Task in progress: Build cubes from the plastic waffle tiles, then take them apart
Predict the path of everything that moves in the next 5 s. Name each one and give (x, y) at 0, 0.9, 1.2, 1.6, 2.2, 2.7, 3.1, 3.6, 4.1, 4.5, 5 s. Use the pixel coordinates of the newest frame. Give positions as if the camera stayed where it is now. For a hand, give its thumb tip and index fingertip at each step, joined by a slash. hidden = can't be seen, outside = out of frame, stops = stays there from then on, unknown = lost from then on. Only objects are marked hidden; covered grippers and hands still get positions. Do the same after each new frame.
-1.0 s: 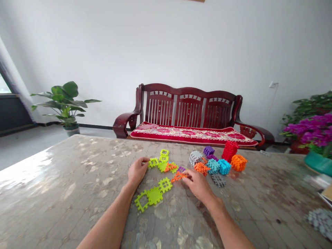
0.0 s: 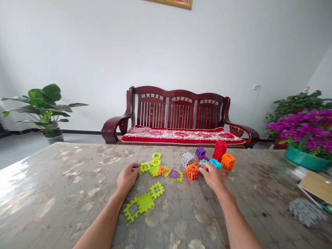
orange triangular waffle tile: (163, 171) (163, 171) (159, 172) (188, 163) (192, 167) (191, 169) (195, 168) stops
purple waffle tile: (174, 174) (174, 174) (174, 174) (174, 174) (174, 174) (174, 174) (174, 174) (172, 180) (169, 186) (167, 191) (166, 193)
green open-frame waffle tile: (157, 156) (157, 156) (157, 156) (157, 156) (157, 156) (157, 156) (157, 156) (156, 156) (154, 165) stops
solid green waffle tile: (154, 170) (154, 170) (154, 170) (154, 170) (154, 170) (154, 170) (154, 170) (157, 172) (159, 174) (160, 177) (160, 178)
green four-pane waffle tile: (156, 163) (156, 163) (156, 163) (156, 163) (156, 163) (156, 163) (156, 163) (156, 163) (156, 173) hidden hidden
solid green waffle tile: (166, 172) (166, 172) (166, 172) (166, 172) (166, 172) (166, 172) (166, 172) (161, 176) (161, 180) (162, 183) (162, 183)
blue triangular waffle tile: hidden hidden hidden (161, 166) (161, 166) (161, 166) (161, 166) (156, 169) (156, 174) (154, 175) (152, 178)
green arch-frame waffle tile: (145, 167) (146, 167) (146, 167) (146, 168) (146, 168) (146, 168) (146, 168) (150, 173) (148, 174) (147, 180) (143, 180)
left hand: (138, 168)/(139, 167) (141, 171)/(143, 166) (141, 171)/(143, 167) (141, 171)/(143, 167) (140, 171)/(143, 167) (140, 171)/(143, 167) (141, 169)/(143, 164) (146, 173)/(149, 167) (144, 168)/(148, 163) (149, 172)/(154, 169) (136, 169)/(139, 163)
right hand: (201, 168)/(198, 165) (164, 172)/(161, 163) (162, 174)/(160, 168) (192, 164)/(187, 159) (196, 172)/(188, 161) (193, 172)/(187, 170) (180, 173)/(174, 166) (156, 163)/(156, 157) (163, 168)/(160, 166) (166, 170)/(163, 164) (159, 167)/(157, 160)

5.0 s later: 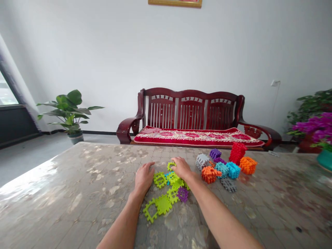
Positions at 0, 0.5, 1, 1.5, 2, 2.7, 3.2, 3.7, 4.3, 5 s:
orange triangular waffle tile: (212, 172) (212, 172) (212, 172) (212, 172) (212, 172) (211, 168) (208, 166) (207, 163) stops
green open-frame waffle tile: (171, 166) (188, 173) (213, 190) (216, 189) (215, 187) (213, 185) (211, 181) (209, 177) (209, 177) (214, 180)
stack of orange triangular tiles: (209, 176) (209, 176) (209, 176) (209, 176) (209, 176) (211, 173) (207, 170) (206, 167) stops
right hand: (173, 168)/(171, 161) (190, 173)/(188, 168) (220, 193)/(218, 186) (216, 194)/(216, 192) (215, 192)/(215, 190) (213, 189)/(213, 187) (210, 185)/(211, 183) (208, 180)/(210, 179) (209, 178)/(206, 174) (194, 187)/(186, 176)

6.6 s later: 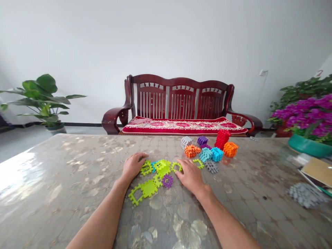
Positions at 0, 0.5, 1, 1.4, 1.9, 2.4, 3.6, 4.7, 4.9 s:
purple waffle tile: (168, 181) (168, 181) (168, 181) (168, 181) (168, 181) (168, 181) (168, 181) (171, 173) (180, 170)
green open-frame waffle tile: (177, 167) (198, 162) (197, 163) (198, 163) (198, 163) (198, 163) hidden hidden hidden
solid green waffle tile: (162, 165) (162, 165) (162, 165) (162, 165) (164, 166) (180, 167) (198, 163) stops
left hand: (143, 160)/(147, 157) (143, 159)/(147, 157) (143, 159)/(147, 157) (147, 161)/(150, 158) (151, 163)/(153, 160) (151, 162)/(153, 160) stops
right hand: (178, 171)/(177, 161) (197, 164)/(202, 156) (194, 164)/(196, 160) (175, 174)/(166, 165) (173, 170)/(168, 170) (186, 163)/(183, 159) (197, 164)/(202, 157) (175, 171)/(173, 177) (184, 164)/(180, 166)

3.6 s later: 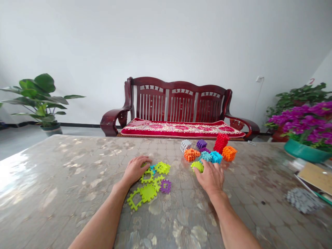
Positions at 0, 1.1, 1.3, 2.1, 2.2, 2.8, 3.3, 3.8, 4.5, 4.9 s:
purple waffle tile: (165, 186) (172, 177) (180, 174) (181, 167) (188, 158) (207, 145) (207, 148) stops
green four-pane waffle tile: (163, 167) (163, 167) (163, 167) (163, 167) (163, 167) (163, 167) (163, 167) (163, 167) (162, 164) (176, 168)
right hand: (196, 168)/(202, 161) (175, 174)/(172, 180) (184, 167)/(180, 169) (185, 170)/(184, 157) (190, 162)/(192, 150) (207, 145)/(212, 140) (208, 145)/(210, 142) (172, 173)/(169, 162) (167, 165)/(166, 169) (182, 163)/(179, 170)

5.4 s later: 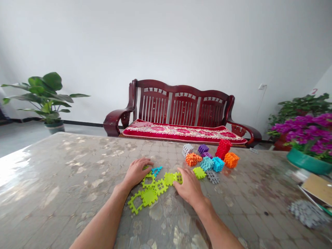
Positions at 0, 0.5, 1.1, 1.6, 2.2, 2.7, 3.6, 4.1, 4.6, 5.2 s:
green four-pane waffle tile: (178, 178) (175, 176) (197, 168) stops
small stack of gray triangular tiles: (212, 176) (212, 176) hidden hidden hidden (212, 177) (221, 176) stops
left hand: (150, 168)/(153, 165) (150, 168)/(153, 165) (150, 168)/(153, 165) (150, 168)/(153, 165) (150, 167)/(152, 166) (150, 167)/(152, 165) (150, 167)/(152, 165) (152, 170)/(153, 166) (151, 166)/(153, 165) (142, 160)/(143, 159)
right hand: (177, 181)/(176, 169) (179, 181)/(175, 174) (197, 172)/(199, 162) (198, 175)/(203, 164) (197, 176)/(201, 165) (217, 171)/(215, 168) (223, 181)/(224, 173) (182, 178)/(178, 167) (172, 178)/(168, 175) (171, 180)/(172, 170)

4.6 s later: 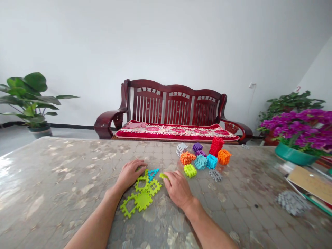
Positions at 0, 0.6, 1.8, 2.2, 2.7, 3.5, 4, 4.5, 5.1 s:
solid green waffle tile: (164, 177) (166, 178) (165, 177) (165, 177) (165, 177) (165, 177) (169, 174) (170, 174) (189, 169)
left hand: (145, 168)/(147, 167) (135, 162)/(137, 161) (133, 166)/(136, 165) stops
right hand: (166, 179)/(162, 176) (165, 180)/(166, 170) (166, 181)/(164, 174) (166, 181)/(164, 175) (165, 181)/(164, 176) (166, 181)/(164, 173) (168, 179)/(172, 163) (174, 179)/(175, 163) (190, 171)/(194, 159)

